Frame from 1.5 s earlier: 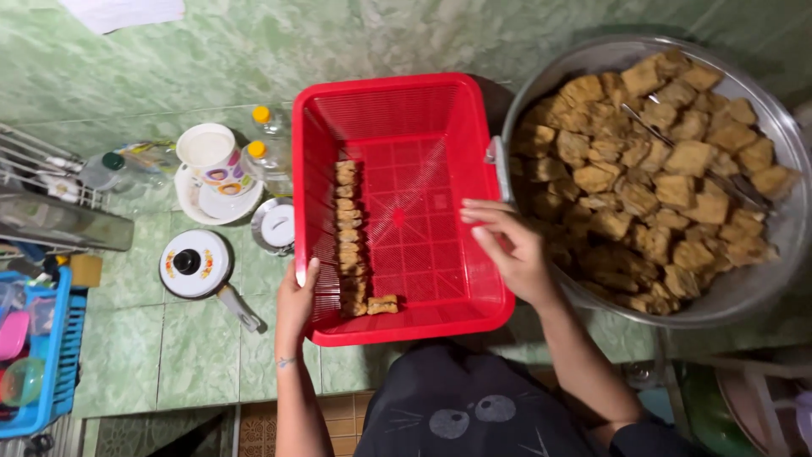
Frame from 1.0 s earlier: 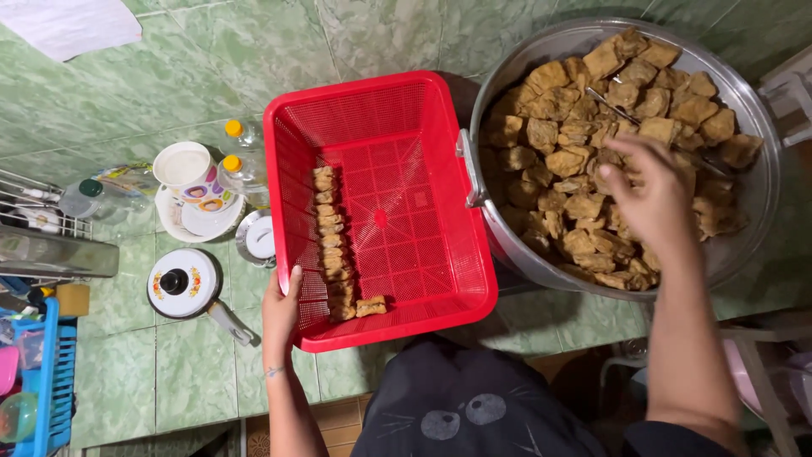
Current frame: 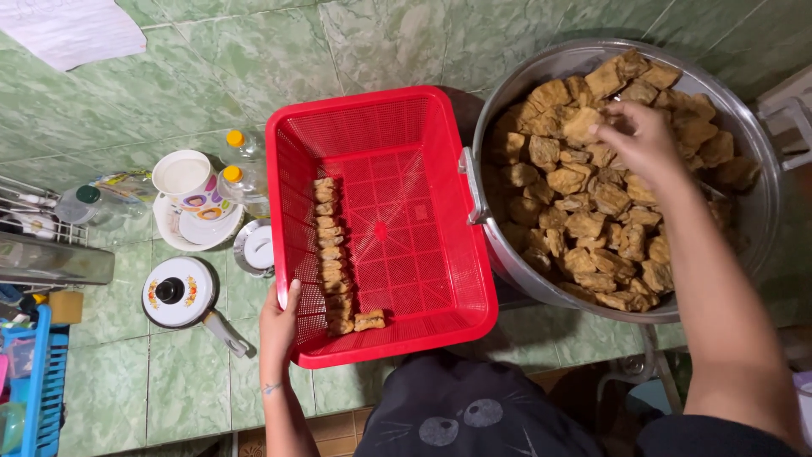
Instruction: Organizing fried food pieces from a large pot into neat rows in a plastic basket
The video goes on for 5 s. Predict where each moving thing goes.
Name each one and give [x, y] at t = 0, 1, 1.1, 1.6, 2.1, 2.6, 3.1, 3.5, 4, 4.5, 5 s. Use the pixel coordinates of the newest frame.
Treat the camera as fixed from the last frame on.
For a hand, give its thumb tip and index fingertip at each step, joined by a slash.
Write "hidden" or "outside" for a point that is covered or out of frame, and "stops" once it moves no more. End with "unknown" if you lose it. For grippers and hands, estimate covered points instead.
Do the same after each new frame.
fried tofu piece: [581, 126] [497, 189] [495, 192] [472, 210] [410, 199] [346, 155] [333, 157] [326, 173] stops
right hand: [594, 135]/[600, 115] [487, 205]/[503, 176] [477, 207]/[492, 177] [459, 221]/[483, 197] [395, 207]/[407, 184] [337, 167]/[343, 147] [335, 163]/[329, 148] [333, 177]/[324, 165] [336, 179]/[319, 164] [334, 189]/[322, 153] [349, 178]/[334, 155]

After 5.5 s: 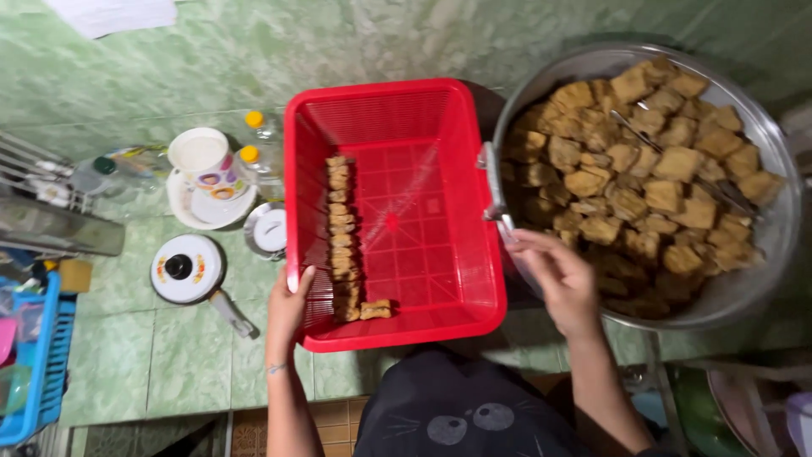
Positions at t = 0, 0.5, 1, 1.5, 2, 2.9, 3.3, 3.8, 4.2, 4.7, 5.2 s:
fried tofu piece: [563, 152] [563, 152] [563, 152] [574, 147] [614, 137] [554, 180] [559, 179] [562, 184] [561, 184] [559, 183] [539, 192]
right hand: [529, 250]/[520, 232] [648, 225]/[649, 207] [566, 193]/[575, 143] [570, 167]/[574, 146] [625, 143]/[630, 141] [558, 196]/[570, 156] [550, 198]/[590, 177] [552, 198]/[589, 185] [549, 199]/[585, 184] [554, 195]/[591, 183] [538, 200]/[556, 207]

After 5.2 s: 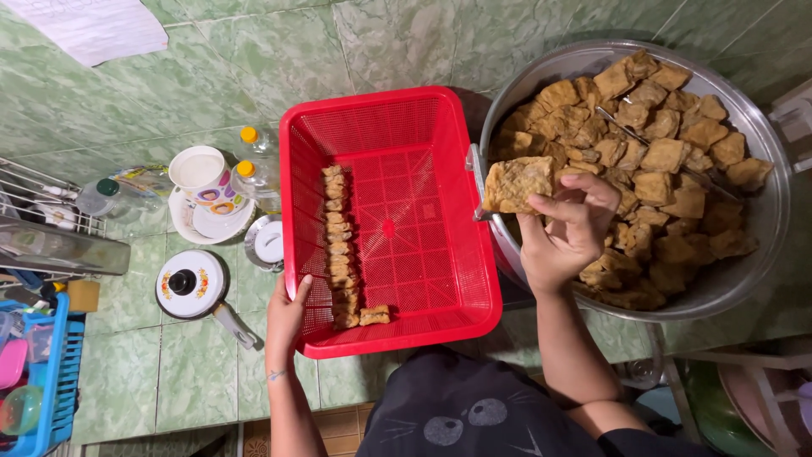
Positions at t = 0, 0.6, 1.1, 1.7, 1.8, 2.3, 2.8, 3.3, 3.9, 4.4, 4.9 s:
fried tofu piece: [519, 184] [398, 163] [366, 154] [343, 158] [341, 159] [332, 159] stops
right hand: [517, 191]/[534, 197] [393, 171]/[404, 149] [368, 162]/[367, 145] [349, 162]/[343, 149] [344, 163]/[338, 150] [345, 169]/[324, 152] [353, 167]/[340, 142] [359, 185]/[345, 163] [547, 219]/[537, 200] [647, 219]/[653, 197] [577, 170]/[590, 148]

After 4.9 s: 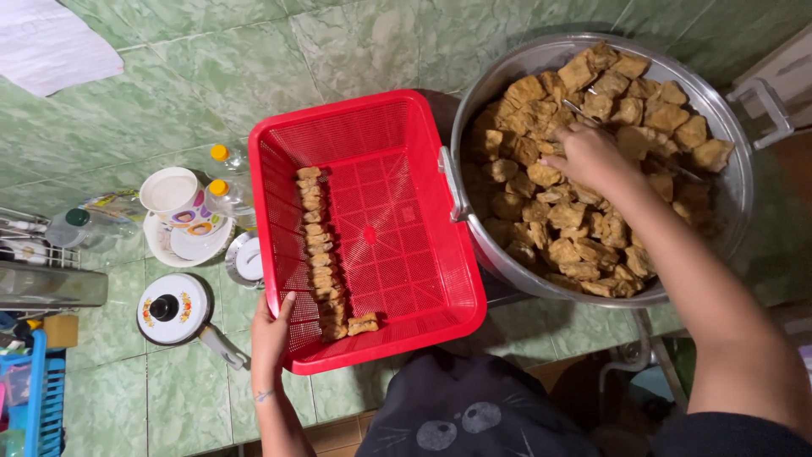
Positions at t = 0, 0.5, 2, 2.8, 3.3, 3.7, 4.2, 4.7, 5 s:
fried tofu piece: hidden [560, 125] [539, 169] [487, 166] [353, 173] [328, 153] [318, 159] [305, 162] [305, 164]
right hand: [543, 163]/[554, 141] [574, 118]/[576, 113] [550, 173]/[556, 143] [484, 182]/[523, 154] [356, 178]/[365, 164] [335, 162]/[336, 147] [324, 163]/[320, 153] [326, 175]/[315, 156] [319, 185]/[319, 156]

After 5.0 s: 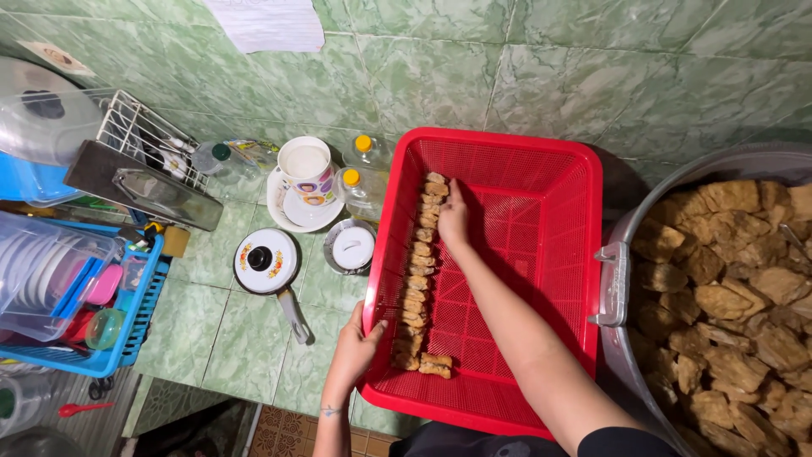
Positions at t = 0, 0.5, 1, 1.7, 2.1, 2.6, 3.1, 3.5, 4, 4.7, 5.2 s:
fried tofu piece: hidden hidden hidden hidden hidden hidden hidden hidden [779, 386] [794, 438] outside
left hand: [385, 321]/[382, 303] [385, 321]/[381, 301] [351, 320]/[368, 297] [335, 357]/[337, 363] [327, 379]/[319, 361] [356, 399]/[343, 373] [361, 400]/[353, 371] [364, 401]/[357, 369] [362, 395]/[355, 365] [364, 396]/[358, 366] [352, 382]/[351, 357]
right hand: [443, 209]/[455, 178] [462, 209]/[473, 179] [691, 390]/[716, 378] outside outside outside [796, 456]/outside [731, 409]/[745, 374] [761, 399]/[762, 373] [800, 456]/[800, 447] [800, 435]/outside

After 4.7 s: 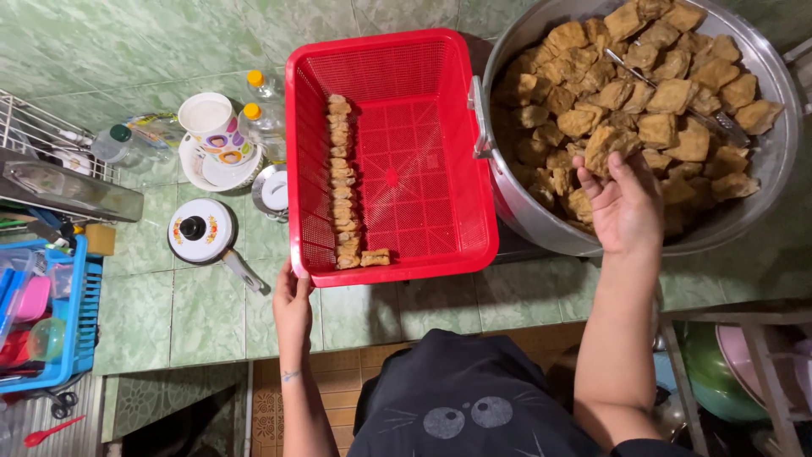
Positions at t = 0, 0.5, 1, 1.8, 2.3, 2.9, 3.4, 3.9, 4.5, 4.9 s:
fried tofu piece: [606, 149] [615, 123] [600, 110] [575, 110] [555, 114] [377, 200] [370, 245] [370, 248] [371, 239] [371, 239]
left hand: [303, 270]/[295, 254] [286, 256]/[285, 246] [286, 235]/[287, 226] [291, 240]/[290, 230] [291, 247]/[292, 230] [288, 245]/[286, 226] [285, 245]/[285, 225] [285, 247]/[285, 228] [309, 239]/[292, 228] [315, 250]/[302, 234]
right hand: [612, 159]/[612, 154] [598, 131]/[639, 111] [595, 121]/[627, 121] [570, 125]/[599, 126] [551, 126]/[582, 119] [385, 211]/[376, 196] [386, 247]/[375, 245] [385, 247]/[366, 245] [393, 242]/[368, 223] [391, 231]/[369, 215]

